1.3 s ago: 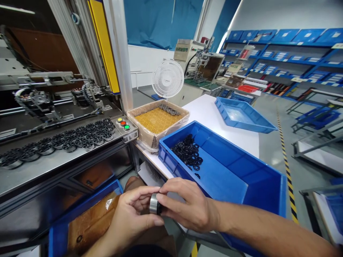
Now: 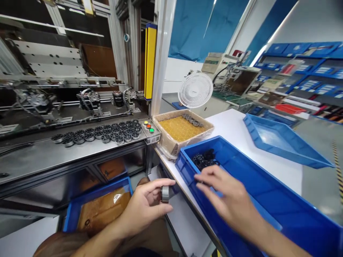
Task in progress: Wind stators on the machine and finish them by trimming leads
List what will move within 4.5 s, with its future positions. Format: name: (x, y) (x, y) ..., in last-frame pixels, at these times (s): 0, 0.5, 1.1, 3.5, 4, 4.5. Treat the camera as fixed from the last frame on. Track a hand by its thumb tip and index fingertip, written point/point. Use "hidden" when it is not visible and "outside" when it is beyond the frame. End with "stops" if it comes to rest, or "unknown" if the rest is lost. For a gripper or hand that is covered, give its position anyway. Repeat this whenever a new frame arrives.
grey metal stator core: (165, 194) (178, 209) (175, 211) hidden hidden hidden
black plastic end cap: (203, 183) (185, 211) (182, 214) hidden hidden hidden
green and black wire cutters: hidden hidden hidden outside outside (14, 155)
left hand: (173, 209)/(174, 183) (187, 226)/(186, 195) (185, 235)/(187, 200) (99, 218)/(99, 207) unknown
right hand: (203, 183)/(196, 177) (189, 215)/(188, 220) (189, 219)/(185, 209) unknown

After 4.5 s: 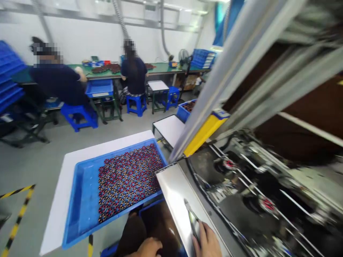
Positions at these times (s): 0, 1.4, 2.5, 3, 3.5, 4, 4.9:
green and black wire cutters: (193, 221) (213, 166) (255, 212) (256, 217) (258, 218) outside outside
left hand: (164, 253)/(165, 244) (182, 229)/(184, 223) (191, 228)/(192, 220) (194, 230)/(193, 223) (192, 230)/(192, 223) (191, 229)/(190, 220) (189, 231)/(186, 219)
right hand: (193, 234)/(193, 222) (215, 163)/(212, 162) (255, 207)/(249, 196) (259, 213)/(253, 208) (259, 213)/(256, 210) outside outside

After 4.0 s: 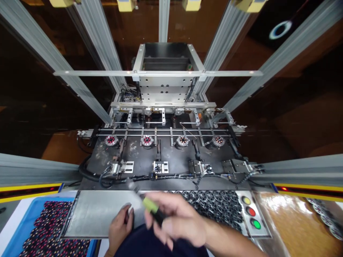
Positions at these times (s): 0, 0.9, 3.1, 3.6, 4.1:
green and black wire cutters: (152, 207) (182, 162) (226, 217) (142, 207) (146, 207)
right hand: (159, 226)/(140, 199) (184, 159)/(181, 157) (240, 237)/(214, 205) (139, 230)/(143, 201) (156, 177)/(153, 169)

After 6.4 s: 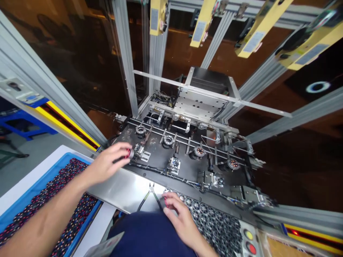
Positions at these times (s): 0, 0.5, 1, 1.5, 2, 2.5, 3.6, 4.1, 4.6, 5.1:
red wound stator: (129, 153) (124, 186) stops
red wound stator: (168, 202) (135, 187) stops
copper wound stator: (199, 151) (199, 151) (199, 151) (202, 152) (200, 153) (206, 152) (124, 190) (118, 194) stops
copper wound stator: (233, 164) (233, 164) (237, 166) (232, 166) (232, 166) hidden (167, 202) (129, 197) stops
unwound stator with black caps: hidden hidden hidden hidden hidden hidden hidden hidden (171, 210) (158, 229)
left hand: (130, 158)/(133, 156) (126, 191)/(127, 189) (200, 153)/(204, 148) (201, 157)/(204, 154) (199, 157)/(202, 154) (208, 157)/(209, 155) (128, 195)/(120, 181) (119, 199)/(115, 188) (121, 209)/(116, 193) (155, 231)/(161, 207)
right hand: (165, 206)/(162, 207) (149, 195)/(148, 187) (240, 168)/(240, 163) (233, 169)/(232, 163) (233, 168)/(232, 163) unknown

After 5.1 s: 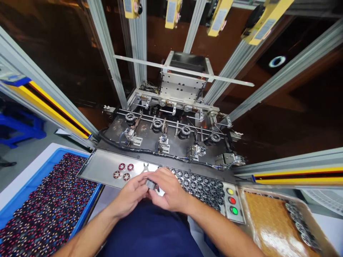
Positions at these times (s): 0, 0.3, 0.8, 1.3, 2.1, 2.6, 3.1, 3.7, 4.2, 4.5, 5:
unwound stator with black caps: (151, 184) (147, 186) (140, 187) (135, 194) (139, 199) (137, 120) (131, 116) stops
left hand: (148, 183)/(154, 172) (142, 188)/(145, 174) (140, 193)/(137, 182) (130, 207)/(127, 194) (139, 211)/(141, 193) (113, 164)/(109, 160) (121, 167)/(115, 160) (122, 167)/(116, 160) (122, 167)/(116, 159) (120, 168)/(113, 161) (125, 176)/(113, 163)
right hand: (151, 189)/(147, 178) (148, 192)/(147, 180) (157, 198)/(146, 190) (138, 228)/(126, 213) (145, 203)/(141, 207) (136, 122)/(138, 127) (129, 117)/(128, 115) (128, 119)/(130, 117) (135, 122)/(131, 119) (135, 117)/(128, 110) (186, 196)/(181, 190)

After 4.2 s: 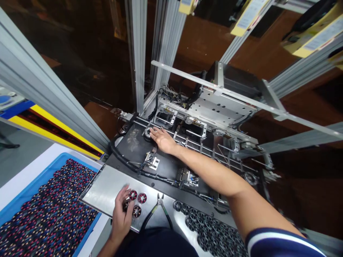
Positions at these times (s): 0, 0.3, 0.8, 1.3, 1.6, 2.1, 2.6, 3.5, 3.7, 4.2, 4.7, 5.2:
unwound stator with black caps: hidden hidden outside outside outside outside outside (187, 148) (186, 149) (183, 148) (185, 150) (186, 151)
left hand: (131, 201)/(125, 188) (129, 204)/(122, 190) (137, 229)/(124, 208) outside/(174, 243) outside/(179, 256) outside outside (153, 214)/(151, 206) (155, 216)/(154, 208) (155, 215)/(157, 208) (173, 219)/(179, 212) (180, 216)/(178, 209)
right hand: (154, 142)/(149, 137) (159, 144)/(152, 132) outside/(205, 256) outside outside outside outside (180, 152)/(177, 147) (179, 151)/(177, 147) (178, 152)/(177, 148) (191, 155)/(182, 149) (194, 158)/(183, 151)

